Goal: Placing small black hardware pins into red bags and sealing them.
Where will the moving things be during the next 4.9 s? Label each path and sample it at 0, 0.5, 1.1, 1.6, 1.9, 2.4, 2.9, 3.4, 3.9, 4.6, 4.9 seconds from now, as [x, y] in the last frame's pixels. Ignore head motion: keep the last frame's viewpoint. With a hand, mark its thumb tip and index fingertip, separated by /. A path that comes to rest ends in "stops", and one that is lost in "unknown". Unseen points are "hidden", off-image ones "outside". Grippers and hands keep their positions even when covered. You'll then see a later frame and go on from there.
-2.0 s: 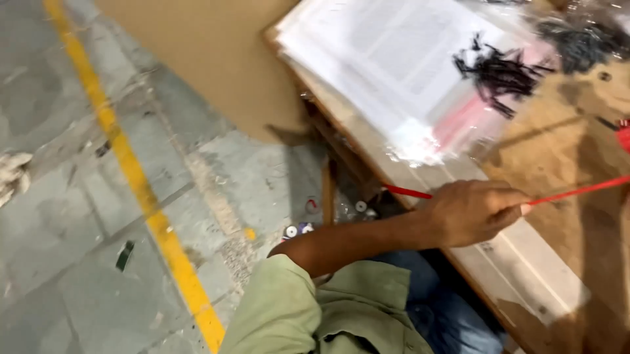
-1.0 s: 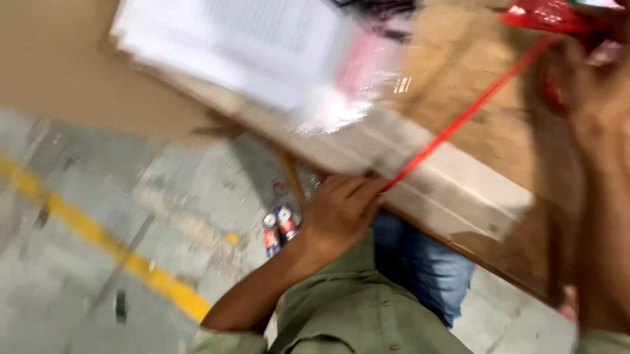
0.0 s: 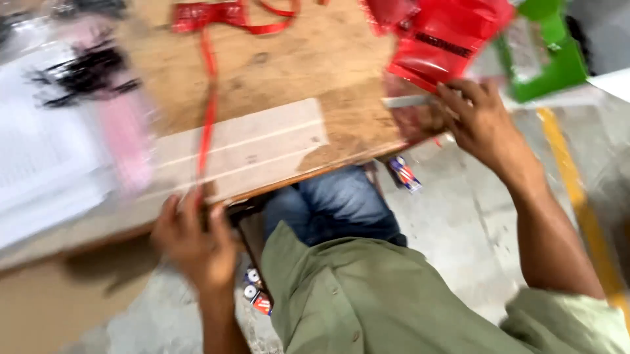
long red ribbon strand: [204, 162] [334, 146] [342, 147] [337, 150] [342, 152] [346, 149] [342, 143] [337, 144] [345, 146] stops
flat metal cutter blade: [406, 100] [473, 198] [359, 167] [345, 153] [347, 153] [349, 153] hidden hidden hidden hidden hidden
left hand: [222, 207]/[196, 192] [319, 169]/[326, 155] [335, 160]/[333, 146] [329, 165]/[307, 124] [328, 168]/[351, 112] [336, 145]/[341, 124] [335, 155]/[344, 128] [338, 157]/[341, 121] [342, 148]/[342, 140] [333, 133]/[345, 130] [338, 130]/[346, 130]
right hand: [449, 121]/[446, 92] [506, 219]/[500, 198] [374, 174]/[369, 164] [363, 154]/[350, 149] [361, 155]/[353, 153] [362, 151]/[353, 146] [359, 147]/[351, 144] [353, 151]/[342, 153] [351, 148]/[345, 156] [350, 151]/[359, 160] [352, 153]/[359, 158]

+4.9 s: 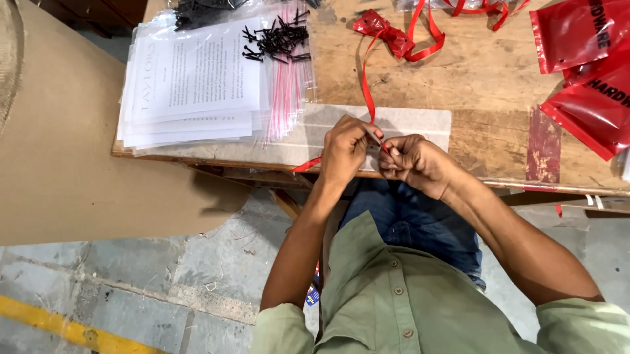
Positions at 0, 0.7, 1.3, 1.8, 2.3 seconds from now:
small rolled red bag tied with ribbon: [384, 32] [384, 32] [384, 32] outside outside
long red ribbon strand: [382, 147] [375, 125] [347, 113] [344, 112] [341, 110]
left hand: [368, 132]/[377, 131] [364, 131]/[364, 127] [343, 119]/[335, 103] stops
right hand: [386, 154]/[394, 159] [449, 178]/[453, 193] [396, 65]/[405, 48] outside outside

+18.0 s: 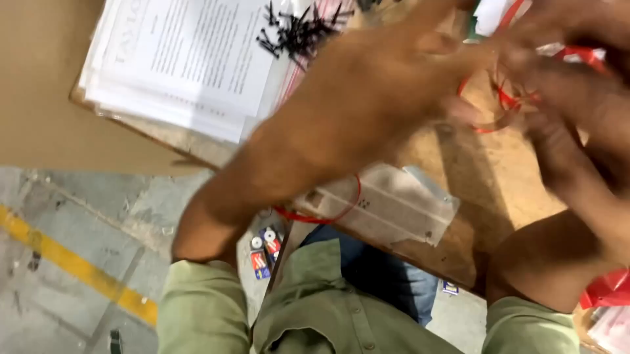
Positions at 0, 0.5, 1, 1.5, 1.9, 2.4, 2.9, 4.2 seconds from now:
long red ribbon strand: [330, 218] [330, 218] [330, 218] [330, 218] [330, 218] [291, 192] hidden hidden
flat metal cutter blade: [428, 185] [428, 185] [428, 185] [428, 185] [428, 185] [428, 185] [450, 174] [531, 178]
small bunch of black screws: hidden hidden hidden [312, 53] [311, 62] [400, 99] [515, 129] hidden
left hand: [439, 102]/[512, 45] [181, 233]/[180, 230] [183, 188]/[188, 185] [267, 129]/[263, 116] [333, 180]/[335, 159] [282, 209]/[291, 191] [438, 237]/[445, 166] [298, 47]/[302, 31]
right hand: [528, 116]/[513, 57] [331, 106]/[313, 88] [354, 120]/[342, 96] [318, 64]/[314, 49] [329, 76]/[330, 64] [402, 120]/[418, 112] [506, 143]/[522, 131] [358, 55]/[362, 32]

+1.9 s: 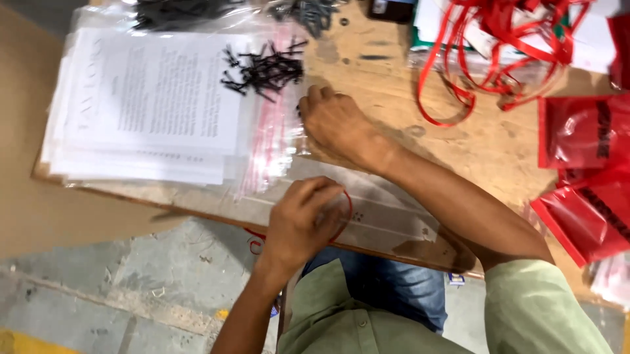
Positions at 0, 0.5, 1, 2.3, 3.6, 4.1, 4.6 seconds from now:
long red ribbon strand: [345, 218] [299, 229] hidden hidden hidden hidden hidden
flat metal cutter blade: [416, 194] [416, 194] [443, 186] [516, 178] stops
small bunch of black screws: [300, 108] [383, 127] [489, 138] hidden [301, 70] [361, 83] [418, 90]
a few black screws: hidden hidden hidden [302, 118] [293, 115] [317, 122] [372, 114]
left hand: [339, 209]/[338, 188] [294, 244]/[300, 226] [446, 246]/[437, 179] [287, 98]/[290, 84] [269, 98]/[284, 84] [313, 105]/[315, 80] [368, 92]/[377, 73]
right hand: [318, 117]/[317, 108] [389, 145]/[402, 136] [485, 151]/[496, 138] [340, 97]/[340, 77] [310, 74]/[304, 72] [360, 87]/[355, 78] [420, 99]/[415, 86]

